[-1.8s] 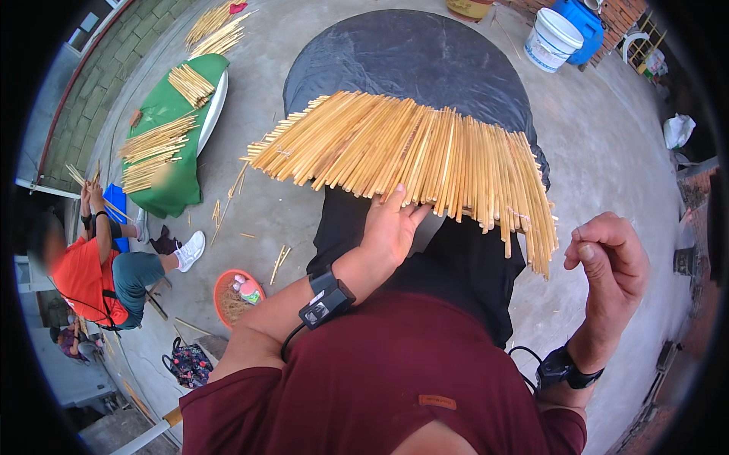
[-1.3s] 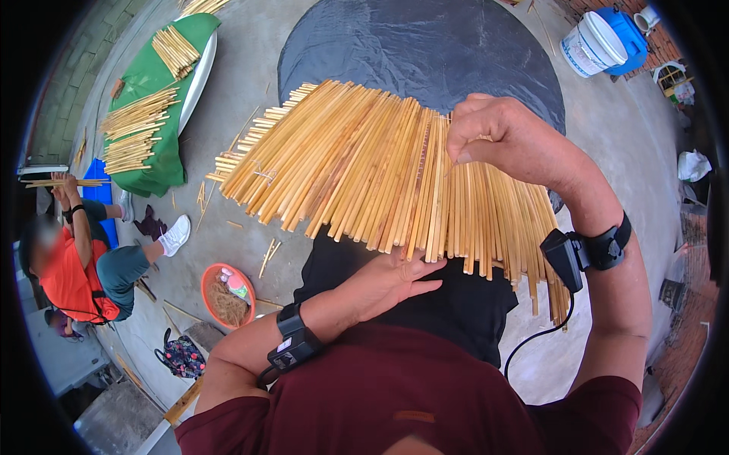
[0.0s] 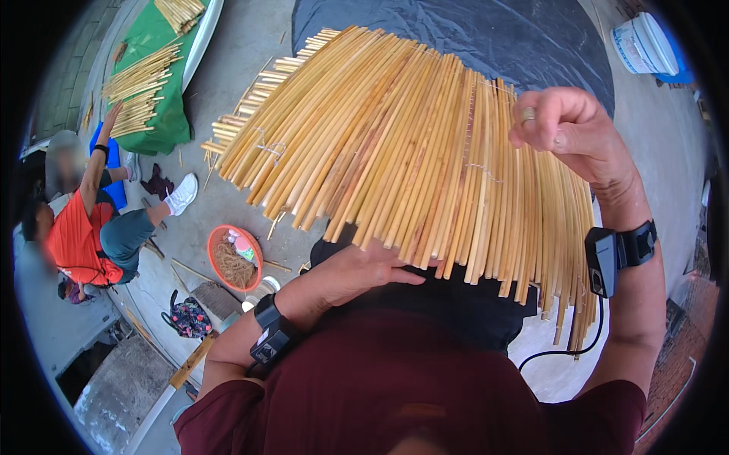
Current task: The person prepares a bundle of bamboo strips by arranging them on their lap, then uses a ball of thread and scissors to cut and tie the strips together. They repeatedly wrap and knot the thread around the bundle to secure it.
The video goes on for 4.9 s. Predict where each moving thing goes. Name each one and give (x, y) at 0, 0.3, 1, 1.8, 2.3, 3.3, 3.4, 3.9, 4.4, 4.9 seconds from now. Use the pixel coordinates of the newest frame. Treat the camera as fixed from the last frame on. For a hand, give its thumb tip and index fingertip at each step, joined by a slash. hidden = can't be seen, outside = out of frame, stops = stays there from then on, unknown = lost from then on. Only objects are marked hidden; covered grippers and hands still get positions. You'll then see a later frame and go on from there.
mat of bamboo strips: (410, 154) (383, 138) stops
orange plastic basket: (235, 258) (235, 258) (233, 259) (301, 241) stops
tangle of brown twine: (232, 265) (232, 265) (232, 265) (232, 265) (299, 229) (307, 259) (304, 250) (293, 235) (290, 240) (290, 240)
small pink-lidded container: (244, 247) (244, 247) (244, 247) (244, 247) (244, 247) (244, 247) (244, 247) (244, 247) (339, 229) hidden
left hand: (385, 271)/(424, 228) (313, 299)/(343, 290) (279, 256)/(270, 249) (329, 254)/(332, 252) (287, 246)/(286, 230) (316, 282)/(322, 271) (302, 269)/(303, 259) (273, 237)/(266, 226) (342, 250)/(342, 241) (337, 267)/(338, 258)
right hand: (554, 141)/(549, 144) (617, 328)/(619, 328) (477, 317)/(478, 311) (458, 314)/(459, 310) (461, 312)/(463, 309) unknown

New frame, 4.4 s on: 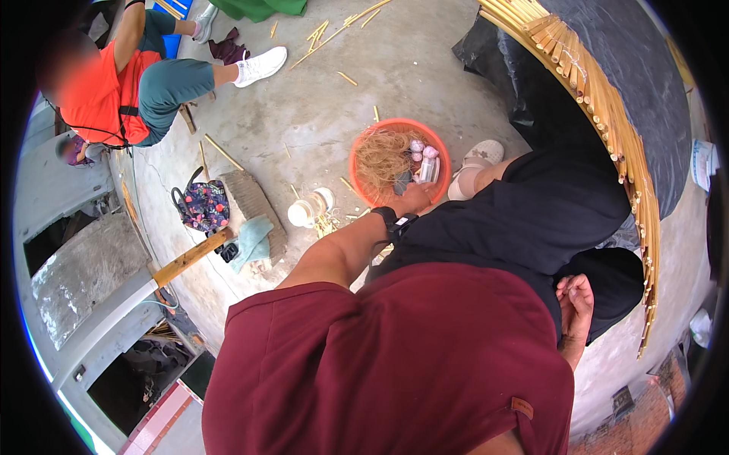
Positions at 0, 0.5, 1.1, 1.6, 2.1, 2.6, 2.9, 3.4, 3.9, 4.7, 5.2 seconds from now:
orange plastic basket: (400, 166) (400, 166) (400, 166) (400, 166) (400, 166) (400, 166) (400, 166) (400, 166) (400, 166) (405, 151) (393, 146)
left hand: (428, 194)/(430, 185) (412, 208)/(415, 200) (411, 201)/(414, 194) (381, 221)/(383, 214) (381, 222)/(379, 220) (382, 215)/(379, 209) (381, 217)/(378, 214) (387, 223)/(388, 217) (393, 229)/(391, 220) (378, 182)/(380, 180) (354, 172)/(345, 162)

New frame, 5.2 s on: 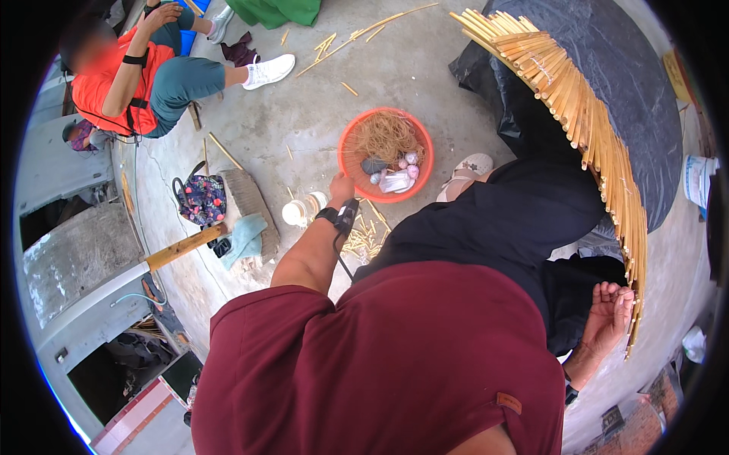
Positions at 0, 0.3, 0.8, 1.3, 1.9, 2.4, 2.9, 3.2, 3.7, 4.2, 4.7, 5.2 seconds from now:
mat of bamboo strips: (592, 127) (592, 127) (592, 127) (594, 151) (596, 153) (602, 25) hidden (598, 187) (611, 190) (613, 184) (602, 151) (597, 150)
left hand: (349, 180)/(341, 170) (337, 177)/(326, 170) (311, 77)/(333, 66) (596, 219)/(591, 214) (593, 199)/(597, 190) (609, 160)/(613, 120) unknown
right hand: (621, 298)/(620, 294) (577, 272)/(576, 270) (567, 268)/(566, 267) (601, 306)/(602, 305) (604, 280)/(608, 277) (605, 304)/(607, 305) unknown

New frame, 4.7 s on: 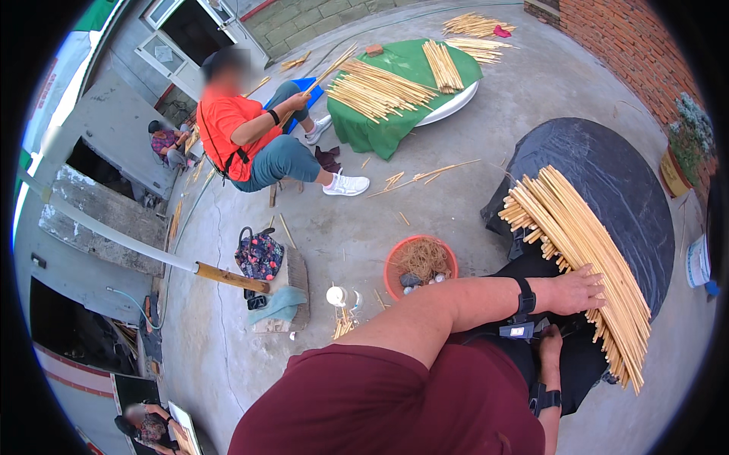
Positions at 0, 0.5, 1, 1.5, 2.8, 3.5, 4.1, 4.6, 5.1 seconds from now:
small speckled thread ball: hidden hidden hidden hidden hidden hidden hidden (380, 298) (350, 235)
left hand: (584, 306)/(599, 298) (251, 209)/(231, 200) (214, 220)/(202, 217) (210, 228)/(194, 226) (392, 292)/(395, 290) (421, 278)/(428, 272) (400, 303)/(401, 301) (386, 291)/(395, 288) (337, 226)/(350, 224)
right hand: (544, 331)/(542, 330) (537, 337)/(538, 336) (545, 336)/(544, 336) (547, 339)/(545, 338) (543, 352)/(541, 354) (540, 349)/(537, 351) (544, 349)/(547, 351) (535, 345)/(535, 343) (577, 282)/(577, 280)

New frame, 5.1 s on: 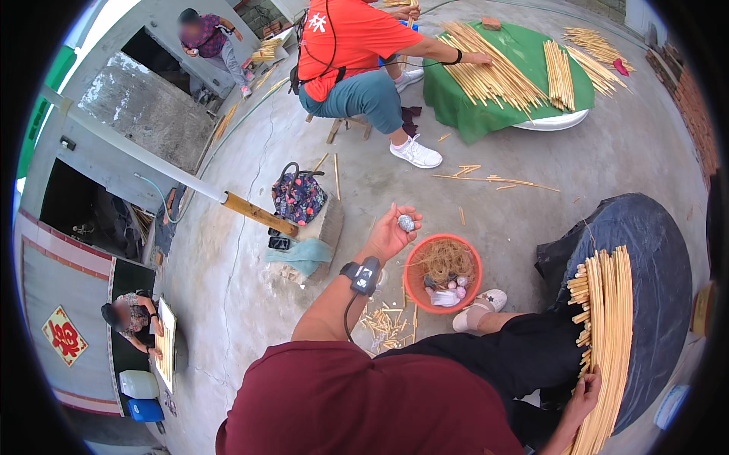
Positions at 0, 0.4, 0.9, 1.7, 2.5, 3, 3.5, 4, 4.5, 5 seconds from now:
small speckled thread ball: (406, 223) (370, 185) (381, 185) hidden (442, 231) (468, 240) (431, 272) hidden hidden hidden
round blue-white thread ball: hidden hidden hidden (187, 104) (187, 104) (187, 104) (187, 104) (187, 104) (265, 284) (455, 314)
left hand: (396, 207)/(410, 210) (373, 193)/(371, 173) (381, 191)/(383, 176) (432, 280)/(428, 282) (441, 239)/(453, 211) (471, 257)/(484, 218) (437, 265)/(441, 267) (391, 274)/(396, 269) (224, 285)/(265, 274) (456, 295)/(465, 312)
right hand: (586, 382)/(587, 380) (581, 390)/(581, 389) (569, 393)/(570, 392) (547, 402)/(546, 398) (530, 401)/(530, 399) (530, 403)/(530, 402) (532, 409)/(531, 408) (539, 395)/(538, 394) (506, 392)/(504, 393) (514, 431)/(515, 431)

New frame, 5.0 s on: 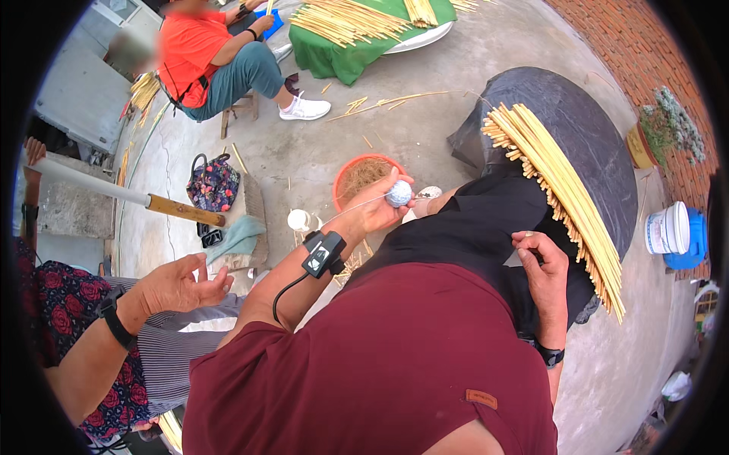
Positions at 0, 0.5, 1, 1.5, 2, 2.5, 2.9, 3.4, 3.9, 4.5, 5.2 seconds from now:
round blue-white thread ball: (399, 193) (596, 235) (531, 204) (549, 236) (545, 239) (537, 228) (512, 224) (524, 200) (514, 197) (455, 192) (443, 166)
left hand: (390, 169)/(405, 182) (592, 206)/(600, 234) (540, 213)/(542, 203) (537, 247)/(537, 257) (532, 257)/(534, 267) (536, 243)/(538, 249) (532, 216)/(525, 226) (528, 193)/(533, 200) (525, 177)/(534, 191) (452, 218)/(466, 204) (445, 197)/(448, 192)
right hand: (523, 251)/(524, 249) (575, 280)/(580, 282) (610, 249)/(608, 249) (596, 207)/(594, 206) (588, 202)/(587, 201) (611, 209)/(610, 207) (633, 248)/(632, 245) (637, 341)/(636, 337) (556, 230)/(554, 234) (526, 253)/(528, 252) (507, 187)/(508, 188)

